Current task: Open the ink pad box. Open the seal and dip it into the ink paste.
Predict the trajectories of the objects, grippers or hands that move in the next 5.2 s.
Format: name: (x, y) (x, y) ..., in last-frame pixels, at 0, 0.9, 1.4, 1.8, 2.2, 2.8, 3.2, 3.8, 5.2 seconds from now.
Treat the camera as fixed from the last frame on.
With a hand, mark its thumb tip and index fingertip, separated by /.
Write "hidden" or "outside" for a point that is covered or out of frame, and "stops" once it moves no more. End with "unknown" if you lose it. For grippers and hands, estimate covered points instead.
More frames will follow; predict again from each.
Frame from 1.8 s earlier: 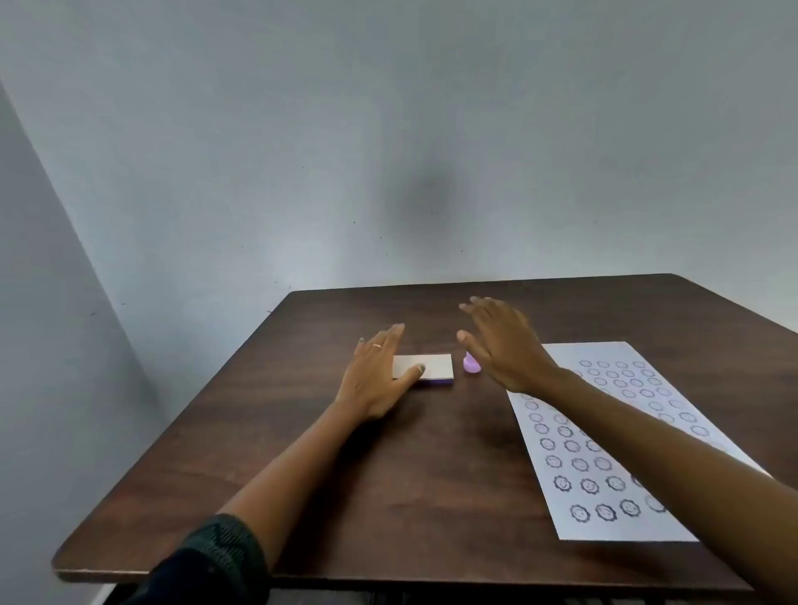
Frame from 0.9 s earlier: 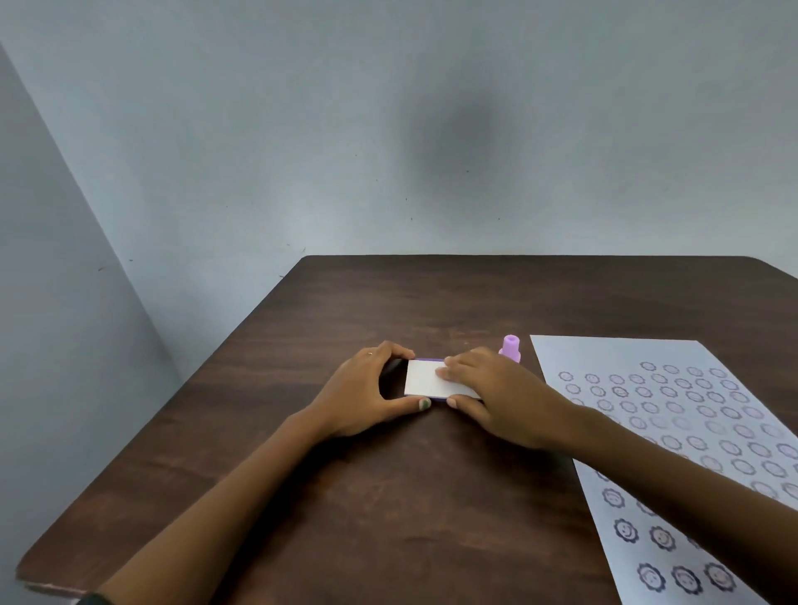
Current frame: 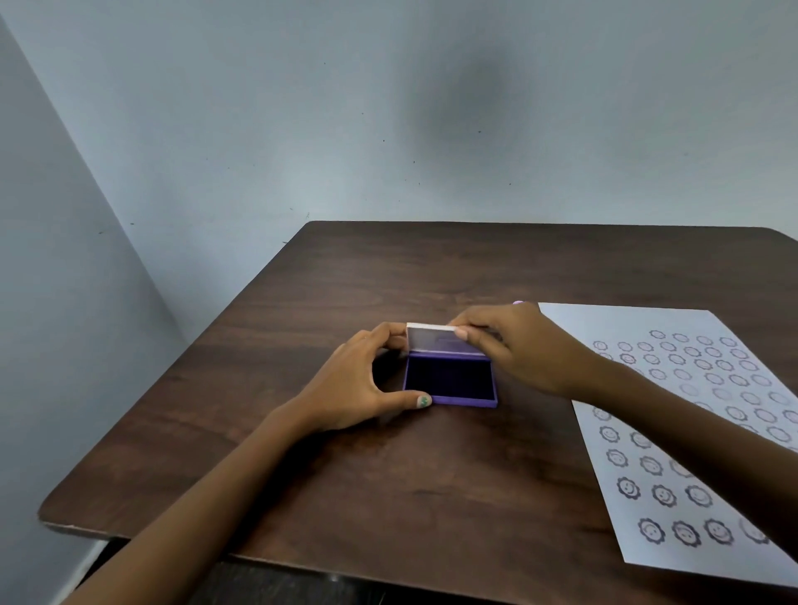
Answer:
small pink seal stamp: (520, 315) (520, 315) (520, 315) (520, 315) (520, 315) (520, 315) (520, 315) (523, 315) (551, 288)
white paper sheet with smiley prints: (677, 414) (677, 414) (677, 414) (677, 414) (675, 433) (681, 473) (671, 453) stops
left hand: (431, 397)/(419, 332) (430, 395)/(411, 315) (428, 396)/(414, 327) (432, 399)/(419, 326) (432, 397)/(421, 328) (431, 401)/(423, 336) (434, 400)/(421, 332) (521, 327)/(502, 287) (520, 331)/(524, 305)
right hand: (457, 326)/(445, 327) (444, 304)/(440, 306) (440, 310)/(436, 309) (561, 304)/(555, 293) (560, 351)/(569, 313) (548, 369)/(560, 327) (500, 324)/(502, 298) (509, 320)/(509, 306) (546, 281)/(551, 277)

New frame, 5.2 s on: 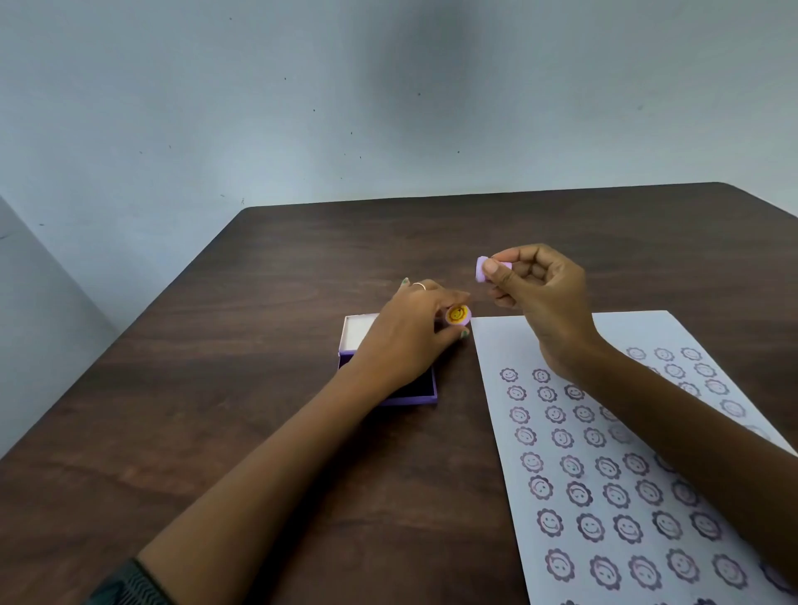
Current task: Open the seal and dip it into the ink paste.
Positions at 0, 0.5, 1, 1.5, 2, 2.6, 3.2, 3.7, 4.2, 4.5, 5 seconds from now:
small pink seal stamp: (490, 269) (483, 275) (432, 305) (331, 375) (322, 389) (328, 390) (333, 387) (331, 386) (329, 387) (337, 359) (362, 337)
left hand: (464, 318)/(468, 288) (454, 298)/(452, 270) (350, 402)/(347, 327) (352, 411)/(348, 336) stops
right hand: (486, 261)/(493, 256) (482, 262)/(487, 261) (434, 298)/(432, 275) (348, 363)/(338, 345) (342, 375)/(331, 357) (350, 382)/(336, 359) (343, 385)/(334, 361) (342, 387)/(334, 363) (340, 386)/(334, 360) (355, 348)/(360, 328) (400, 319)/(381, 316)

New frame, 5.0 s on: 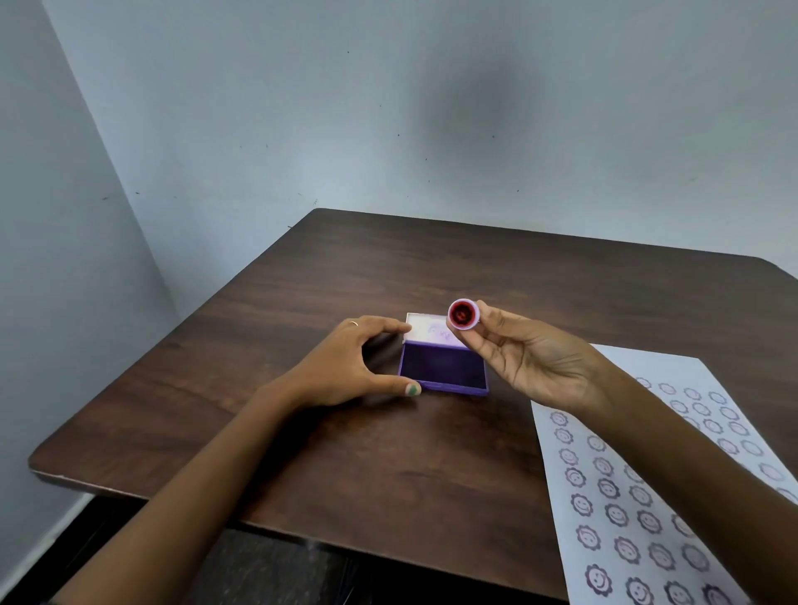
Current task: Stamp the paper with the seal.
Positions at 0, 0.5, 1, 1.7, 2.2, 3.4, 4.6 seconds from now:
small pink seal stamp: (464, 314) (622, 305) (639, 345) (635, 367) (631, 372) (631, 373) (663, 333)
left hand: (416, 388)/(414, 323) (493, 352)/(482, 304) (629, 403)/(598, 331) (631, 421)/(591, 342) (632, 424)/(591, 345) (635, 422)/(590, 344) (627, 417)/(594, 343)
right hand: (479, 313)/(463, 308) (642, 303)/(628, 288) (647, 348)/(640, 324) (635, 368)/(623, 340) (633, 375)/(620, 346) (623, 383)/(624, 364) (677, 333)/(670, 315)

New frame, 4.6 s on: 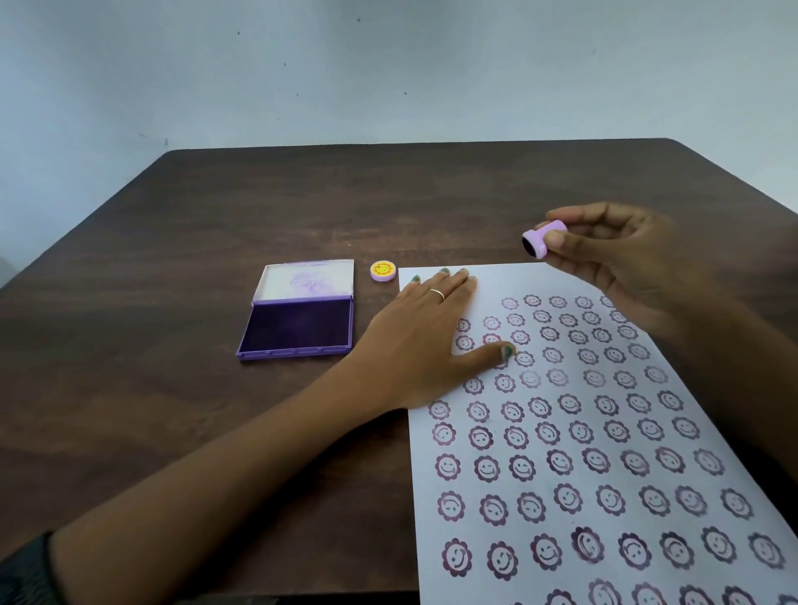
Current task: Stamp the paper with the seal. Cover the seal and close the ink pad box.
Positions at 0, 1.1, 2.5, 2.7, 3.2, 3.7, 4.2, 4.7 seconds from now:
small pink seal stamp: (544, 240) (544, 241) (513, 253) (510, 252) (493, 258) (482, 269) (502, 241) (377, 269)
round stamp cap with yellow smiley: (383, 271) (388, 267) (474, 262) (474, 262) (479, 264) (479, 272) (497, 247) (411, 278)
white paper sheet with smiley prints: (551, 384) (551, 384) (551, 384) (551, 384) (551, 384) (555, 382) (568, 351) (552, 352)
left hand: (509, 345)/(478, 265) (400, 257)/(392, 250) (474, 263)/(474, 243) (474, 260)/(474, 242) (454, 240)/(449, 210) (505, 454)/(477, 320) (522, 381)/(489, 277) (379, 341)/(381, 266)
right hand: (556, 238)/(551, 217) (550, 241)/(541, 221) (513, 276)/(504, 251) (512, 279)/(504, 252) (513, 259)/(504, 249) (504, 265)/(502, 255) (518, 239)/(517, 230) (418, 256)/(422, 246)

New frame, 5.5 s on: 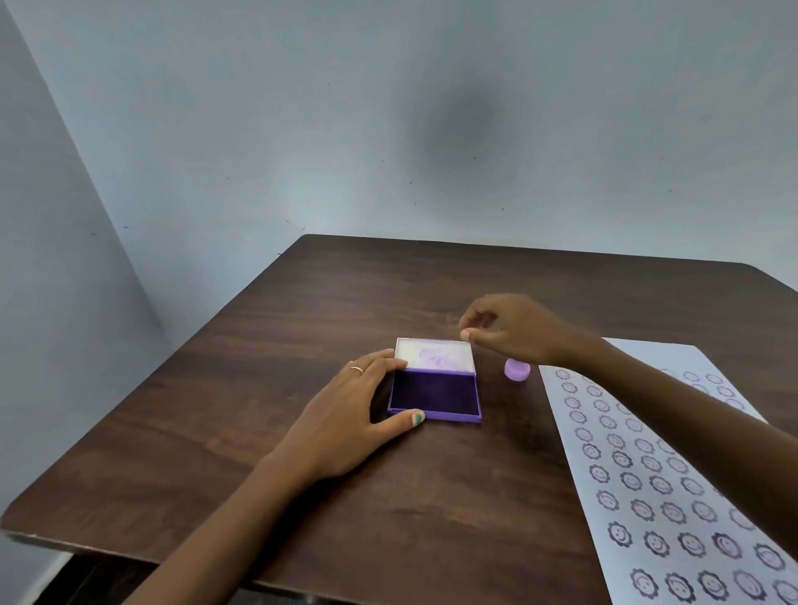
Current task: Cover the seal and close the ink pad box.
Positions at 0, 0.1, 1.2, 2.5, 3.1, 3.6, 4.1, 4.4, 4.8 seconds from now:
purple ink pad box with white lid: (435, 380) (435, 380) (437, 374) (436, 398) (438, 398) (435, 398) (457, 381) (459, 352) (460, 347)
left hand: (422, 413)/(411, 358) (422, 413)/(410, 358) (423, 415)/(398, 332) (421, 414)/(410, 355) (421, 415)/(410, 359) (434, 423)/(431, 355) (500, 430)/(473, 350) (494, 393)/(470, 325) (493, 391)/(471, 326)
right hand: (462, 330)/(460, 329) (450, 337)/(447, 332) (455, 316)/(447, 320) (451, 399)/(445, 386) (447, 420)/(446, 368) (456, 424)/(449, 396) (563, 373)/(565, 341) (555, 371)/(560, 339) (546, 351)/(551, 318)

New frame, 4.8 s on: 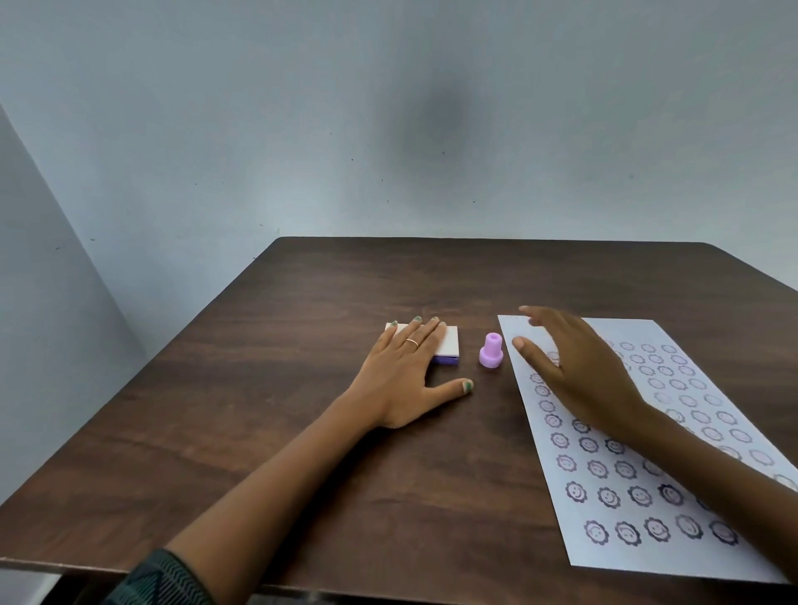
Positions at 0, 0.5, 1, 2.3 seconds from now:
small pink seal stamp: (491, 349) (481, 332) stops
round stamp cap with yellow smiley: (490, 363) (478, 345) stops
left hand: (468, 380)/(444, 317) (468, 377)/(445, 315) (466, 365)/(444, 303) (461, 310)/(439, 272)
right hand: (516, 336)/(520, 305) (474, 328)/(477, 322) (478, 300)/(480, 284) (497, 314)/(507, 291)

